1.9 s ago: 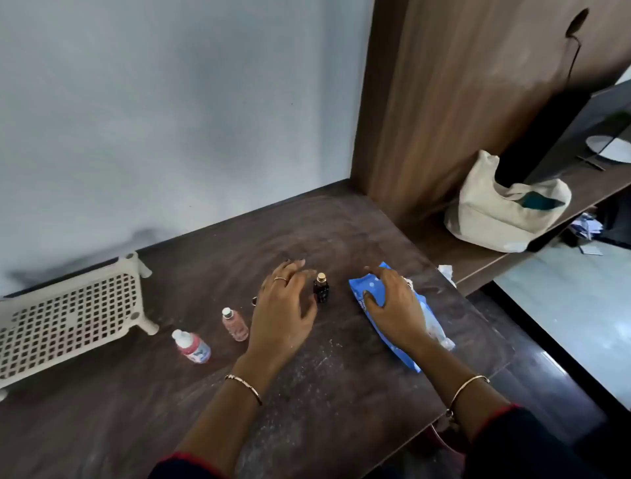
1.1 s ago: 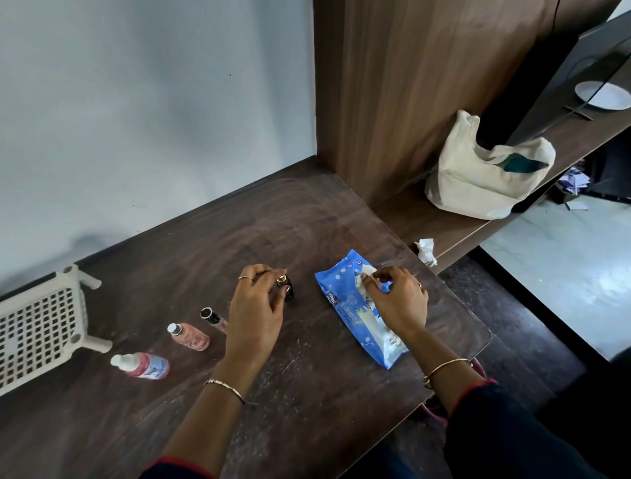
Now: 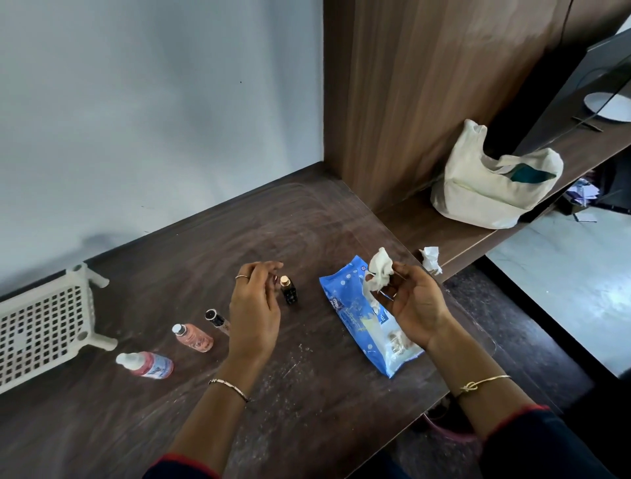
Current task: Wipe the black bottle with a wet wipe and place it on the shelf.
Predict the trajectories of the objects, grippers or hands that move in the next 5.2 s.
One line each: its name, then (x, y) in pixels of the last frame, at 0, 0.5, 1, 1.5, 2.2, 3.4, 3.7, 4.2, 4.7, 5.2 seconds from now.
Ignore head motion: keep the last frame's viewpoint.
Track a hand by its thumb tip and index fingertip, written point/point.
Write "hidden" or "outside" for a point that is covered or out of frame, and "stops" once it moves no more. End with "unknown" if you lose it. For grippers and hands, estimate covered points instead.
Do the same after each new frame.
black bottle with gold top: (289, 291) (289, 291) (289, 291) (289, 291) (296, 289) (252, 260) (265, 281) (253, 309) (243, 321) (256, 352)
white wet wipe: (380, 269) (324, 270) (320, 265) (318, 265) (324, 269) (264, 267) (245, 267) (224, 299) (217, 317) (252, 382)
left hand: (267, 279)/(280, 265) (280, 297)/(281, 277) (283, 299)/(283, 278) (284, 311)/(284, 281) (287, 285)/(292, 271) (225, 242)/(233, 236) (226, 247)/(236, 243) (215, 276)/(225, 270) (207, 293)/(216, 287) (231, 343)/(240, 338)
right hand: (394, 266)/(379, 264) (328, 268)/(330, 263) (325, 262)/(326, 255) (324, 263)/(324, 256) (331, 268)/(330, 261) (282, 274)/(263, 270) (262, 275)/(247, 268) (242, 305)/(226, 297) (240, 324)/(219, 314) (275, 380)/(251, 379)

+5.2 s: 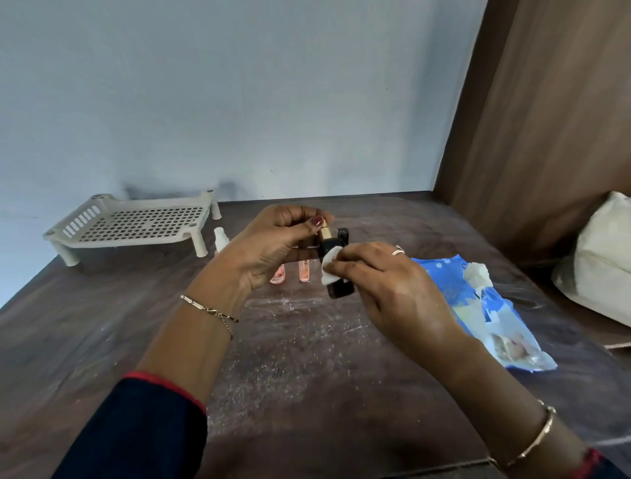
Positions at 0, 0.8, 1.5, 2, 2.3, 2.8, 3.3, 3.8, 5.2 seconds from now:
black bottle with gold top: (335, 267) (327, 286) (326, 300) (317, 312) (319, 297) (309, 308) (309, 307) (305, 295) (302, 304)
white wet wipe: (330, 266) (333, 275) (321, 275) (314, 290) (326, 331) (368, 331) (325, 284) (311, 328) (309, 327)
left hand: (325, 221)/(334, 220) (310, 243)/(321, 241) (318, 252)/(333, 243) (314, 265)/(326, 255) (304, 267)/(316, 252) (301, 274)/(315, 253) (302, 268)/(315, 246) (298, 262)/(311, 244) (292, 263)/(314, 257)
right hand: (354, 276)/(330, 262) (353, 289)/(329, 274) (336, 295)/(323, 272) (322, 314)/(317, 286) (339, 355)/(330, 330) (378, 344)/(377, 327) (342, 295)/(330, 274) (314, 358)/(303, 331) (312, 345)/(309, 331)

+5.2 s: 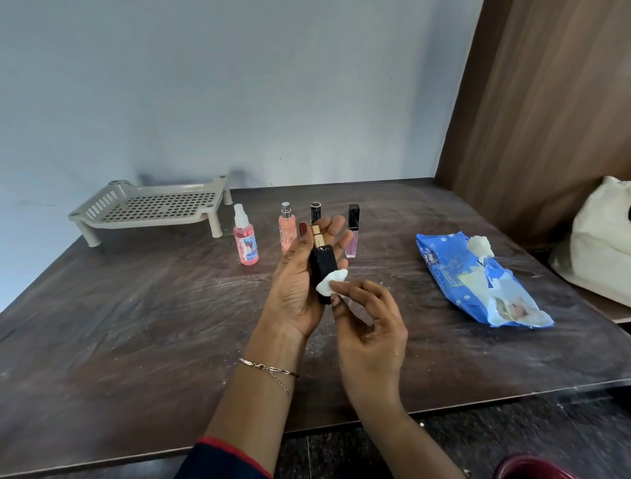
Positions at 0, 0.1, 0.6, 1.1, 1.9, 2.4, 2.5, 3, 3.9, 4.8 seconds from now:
black bottle with gold top: (322, 265) (321, 263) (311, 279) (311, 284) (297, 267) (299, 271) (302, 270) (320, 282) (289, 278) (287, 279)
white wet wipe: (331, 281) (329, 277) (309, 259) (309, 254) (306, 286) (318, 282) (325, 277) (308, 259) (290, 273) (295, 303)
left hand: (313, 227)/(333, 221) (312, 227)/(334, 221) (307, 235)/(329, 230) (305, 239)/(329, 232) (288, 234)/(303, 237) (267, 248)/(308, 242) (270, 248)/(308, 245) (269, 247)/(336, 246) (277, 232)/(306, 231) (275, 236)/(308, 231)
right hand: (333, 299)/(332, 283) (332, 293)/(329, 274) (318, 275)/(308, 258) (317, 277)/(306, 258) (318, 303)/(304, 289) (333, 302)/(321, 284) (338, 296)/(329, 278) (325, 267)/(307, 253) (304, 291)/(284, 278) (316, 315)/(295, 303)

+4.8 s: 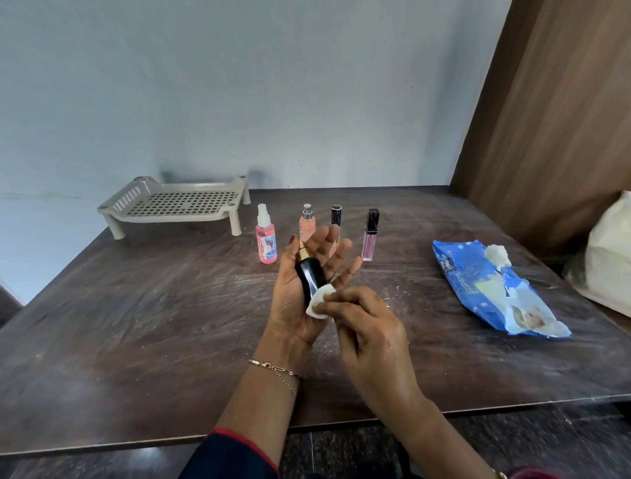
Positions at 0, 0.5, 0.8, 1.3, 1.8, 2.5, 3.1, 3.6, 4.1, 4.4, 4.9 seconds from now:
black bottle with gold top: (311, 278) (302, 272) (316, 264) (317, 273) (330, 255) (320, 236) (329, 254) (334, 259) (344, 260) (342, 267) (341, 268)
white wet wipe: (319, 301) (316, 293) (335, 292) (320, 249) (342, 269) (332, 276) (339, 218) (344, 231) (361, 240) (348, 232) (347, 225)
left hand: (301, 236)/(332, 233) (293, 228)/(321, 227) (303, 214)/(319, 229) (306, 217)/(328, 218) (304, 213)/(347, 217) (325, 237)/(334, 233) (336, 255)/(336, 247) (339, 257)/(337, 249) (347, 258)/(346, 254) (346, 266)/(346, 265) (346, 268)/(345, 262)
right hand: (339, 314)/(320, 301) (330, 302)/(314, 295) (345, 301)/(333, 298) (327, 252)/(324, 243) (340, 279)/(345, 273) (336, 284)/(337, 269) (355, 240)/(343, 228) (362, 242)/(350, 238) (358, 237)/(359, 225) (354, 257)/(345, 237) (351, 250)/(343, 228)

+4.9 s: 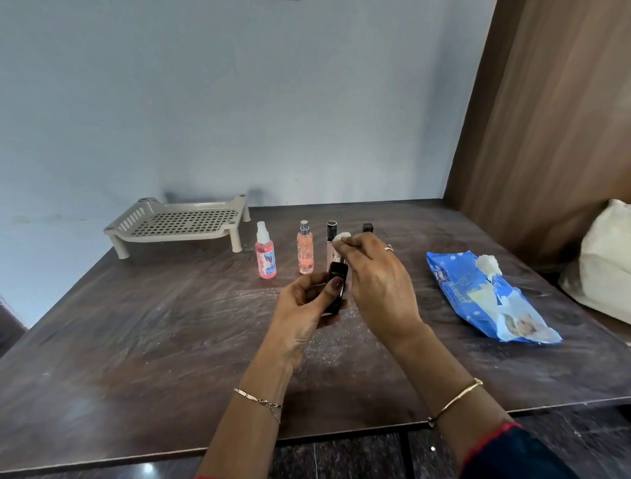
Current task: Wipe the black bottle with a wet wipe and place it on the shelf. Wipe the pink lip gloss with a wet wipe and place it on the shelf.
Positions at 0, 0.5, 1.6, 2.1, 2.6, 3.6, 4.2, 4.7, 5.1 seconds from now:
black bottle with gold top: (336, 281) (335, 284) (342, 290) (224, 249) (194, 196) (219, 212) stops
white wet wipe: (340, 240) (339, 251) (388, 309) stops
left hand: (341, 281)/(341, 275) (343, 288)/(338, 276) (348, 293)/(341, 278) (230, 245)/(232, 236) (197, 194)/(194, 186) (218, 217)/(216, 210) (247, 182)/(246, 170) (351, 211)/(348, 210) (367, 216)/(364, 213)
right hand: (345, 264)/(338, 242) (355, 259)/(336, 243) (364, 274)/(359, 267) (219, 236)/(225, 224) (189, 183)/(194, 173) (218, 195)/(220, 188) (263, 174)/(261, 174) (377, 212)/(367, 204) (390, 241)/(391, 238)

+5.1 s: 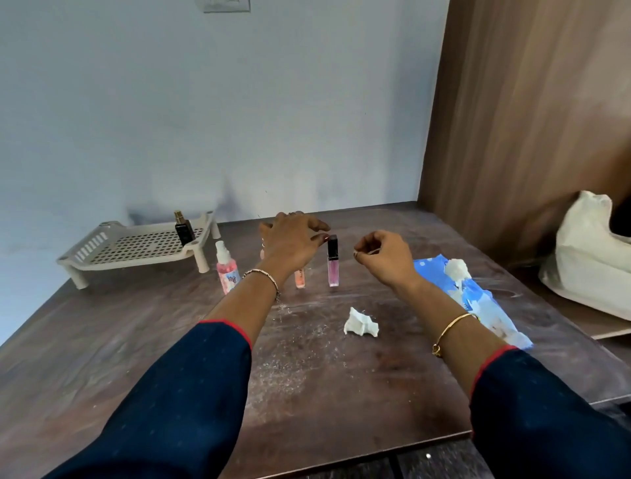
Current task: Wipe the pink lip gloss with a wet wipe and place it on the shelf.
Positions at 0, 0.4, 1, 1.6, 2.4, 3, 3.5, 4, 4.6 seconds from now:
white wet wipe: (361, 323) (361, 323) (360, 322) (347, 290) (307, 301) (312, 280) (312, 326) (313, 346) (307, 344)
pink lip gloss with square black cap: (333, 261) (333, 263) (330, 268) (312, 322) (318, 344) (316, 320) (313, 320) (312, 314) (311, 321)
left hand: (329, 229)/(327, 225) (335, 234)/(334, 232) (329, 231)/(330, 231) (300, 290)/(306, 279) (302, 305)/(310, 292) (306, 288)/(311, 273) (309, 286)/(313, 279) (304, 286)/(308, 279) (301, 290)/(308, 282)
right hand: (355, 253)/(356, 249) (352, 263)/(352, 260) (351, 315)/(351, 301) (357, 283)/(360, 279) (317, 307)/(314, 299) (323, 287)/(319, 274) (324, 332)/(320, 325) (322, 344)/(321, 344) (315, 346)/(316, 343)

